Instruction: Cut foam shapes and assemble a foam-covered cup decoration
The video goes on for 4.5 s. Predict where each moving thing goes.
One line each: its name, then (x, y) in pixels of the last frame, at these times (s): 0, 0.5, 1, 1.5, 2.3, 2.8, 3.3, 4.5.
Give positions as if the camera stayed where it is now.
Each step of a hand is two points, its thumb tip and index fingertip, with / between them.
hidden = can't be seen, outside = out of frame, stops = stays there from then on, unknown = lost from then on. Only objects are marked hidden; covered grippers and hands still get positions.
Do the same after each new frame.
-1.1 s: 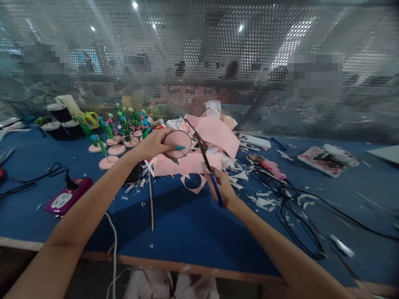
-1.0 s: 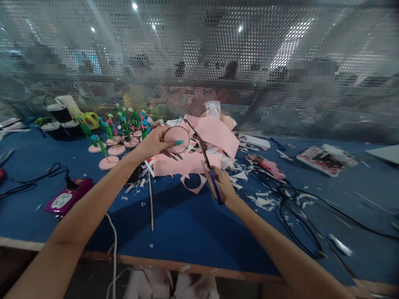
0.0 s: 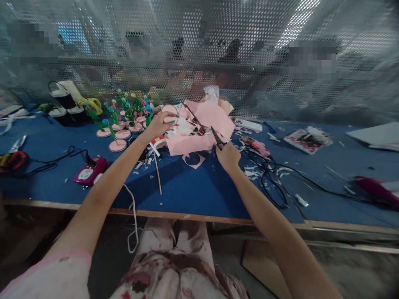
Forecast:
pink foam circle: (170, 114) hidden hidden hidden (188, 145) stops
blue-handled scissors: (219, 142) (214, 139) (206, 145) (206, 144) (208, 143) (211, 154) stops
white foam sheet: (183, 126) (183, 126) (183, 126) (183, 126) (183, 126) (180, 108) (178, 94) (168, 133)
left hand: (174, 124)/(177, 116) (178, 151)/(193, 141) (180, 152)/(191, 141) (185, 148)/(193, 141) (184, 135)/(181, 124) unknown
right hand: (217, 146)/(226, 147) (212, 144)/(221, 144) (207, 150)/(218, 147) (207, 151)/(216, 146) (198, 150)/(199, 136) (186, 162)/(186, 149) (187, 161)/(187, 145) unknown

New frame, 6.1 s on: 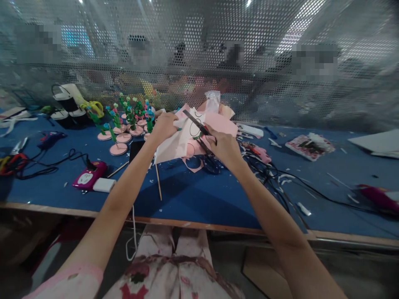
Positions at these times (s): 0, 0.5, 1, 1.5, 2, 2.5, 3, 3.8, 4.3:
red-and-black scissors: (203, 130) (202, 133) (204, 133) (200, 130) (199, 136) (197, 139) (197, 146) (198, 152) (213, 144)
white foam sheet: (175, 140) (177, 141) (177, 140) (177, 141) (177, 142) (176, 143) (176, 142) (172, 137) (183, 91)
left hand: (177, 129)/(178, 121) (176, 127)/(178, 121) (179, 129)/(183, 122) (178, 129)/(181, 123) (178, 128)/(181, 122) (178, 128)/(181, 122) (178, 128)/(179, 122) (173, 119)/(172, 113) (167, 90)/(160, 79)
right hand: (208, 138)/(208, 123) (206, 141)/(206, 126) (208, 143)/(210, 129) (204, 139)/(206, 133) (204, 147)/(206, 138) (203, 151)/(204, 142) (203, 156)/(202, 148) (202, 160)/(204, 154) (209, 150)/(213, 150)

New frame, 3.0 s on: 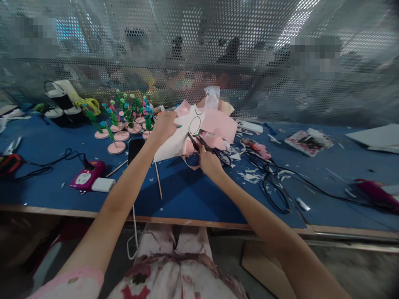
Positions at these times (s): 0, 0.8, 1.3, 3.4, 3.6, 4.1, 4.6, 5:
red-and-black scissors: (196, 144) (198, 150) (213, 140) (202, 140) (202, 140) (203, 137) (226, 127) (228, 98)
white foam sheet: (175, 140) (170, 135) (183, 87) hidden hidden hidden hidden hidden
white foam piece with drawn circle: hidden (202, 141) (202, 141) (186, 104) (188, 107) (185, 102) (183, 105) (181, 103)
left hand: (177, 125)/(177, 119) (171, 117)/(170, 110) (165, 86)/(157, 74) (181, 111)/(179, 109) (185, 113)/(181, 106) (181, 108)/(177, 99) (183, 111)/(169, 88) (179, 107)/(173, 102)
right hand: (202, 154)/(201, 146) (201, 157)/(203, 151) (209, 147)/(213, 147) (230, 109)/(231, 109) (201, 132)/(208, 129) (201, 135)/(200, 136) (213, 115)/(215, 119) (215, 109)/(220, 97)

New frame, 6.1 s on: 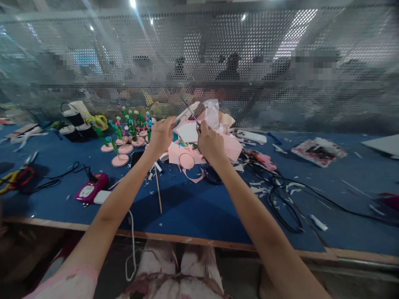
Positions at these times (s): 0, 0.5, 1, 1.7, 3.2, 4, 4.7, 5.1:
red-and-black scissors: (197, 125) (196, 125) (194, 127) (187, 127) (200, 148) (204, 142) (200, 157) (201, 164)
white foam piece with drawn circle: (183, 115) (184, 117) (180, 119) (172, 117) (190, 146) (191, 138) (186, 159) (188, 160)
left hand: (170, 125)/(176, 119) (169, 125)/(176, 119) (173, 125)/(174, 125) (165, 122)/(166, 125) (186, 148)/(188, 146) (186, 141)/(188, 139) (182, 160)/(183, 158) (183, 160)/(186, 157)
right hand: (199, 130)/(200, 126) (198, 131)/(198, 126) (194, 133)/(197, 128) (192, 136)/(194, 132) (198, 154)/(204, 152) (204, 150)/(209, 147) (202, 168)/(205, 163) (204, 173)/(209, 173)

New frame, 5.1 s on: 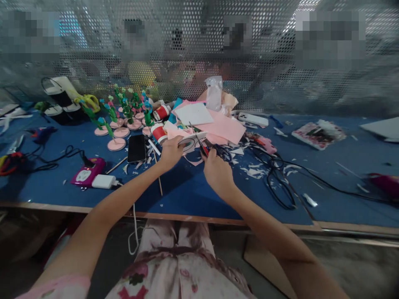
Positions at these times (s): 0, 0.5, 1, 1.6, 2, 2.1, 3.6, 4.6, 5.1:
left hand: (183, 143)/(185, 140) (185, 147)/(189, 146) (183, 146)/(184, 143) (180, 138)/(180, 141) (181, 145)/(178, 149) (178, 145)/(179, 143) (182, 146)/(183, 143) (178, 146)/(182, 131) (179, 147)/(187, 134)
right hand: (204, 156)/(209, 155) (204, 153)/(208, 152) (206, 162)/(205, 159) (205, 152)/(209, 152) (203, 152)/(206, 150) (202, 152)/(206, 145) (203, 157)/(201, 140) stops

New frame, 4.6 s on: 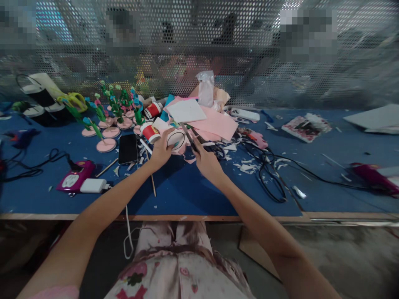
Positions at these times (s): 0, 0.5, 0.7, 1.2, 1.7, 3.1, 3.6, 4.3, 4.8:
red-and-black scissors: (193, 145) (192, 145) (192, 143) (192, 144) (191, 143) (198, 146) (206, 136) (197, 142) (199, 138)
white foam piece with drawn circle: (176, 140) (179, 140) (179, 140) (179, 142) (179, 140) (173, 137) (171, 132) (178, 138) (174, 138)
left hand: (171, 144)/(174, 130) (172, 145)/(179, 132) (172, 145)/(179, 131) (171, 146)/(180, 133) (171, 145)/(177, 131) (170, 134)/(165, 126) (167, 132)/(160, 127) (176, 143)/(170, 129) (170, 143)/(170, 129)
right hand: (196, 153)/(196, 136) (194, 156)/(196, 137) (194, 156)/(195, 138) (197, 155)/(196, 139) (191, 156)/(195, 136) (196, 149)/(199, 137) (206, 144)/(213, 136) (193, 147)/(191, 144) (197, 147)/(203, 131)

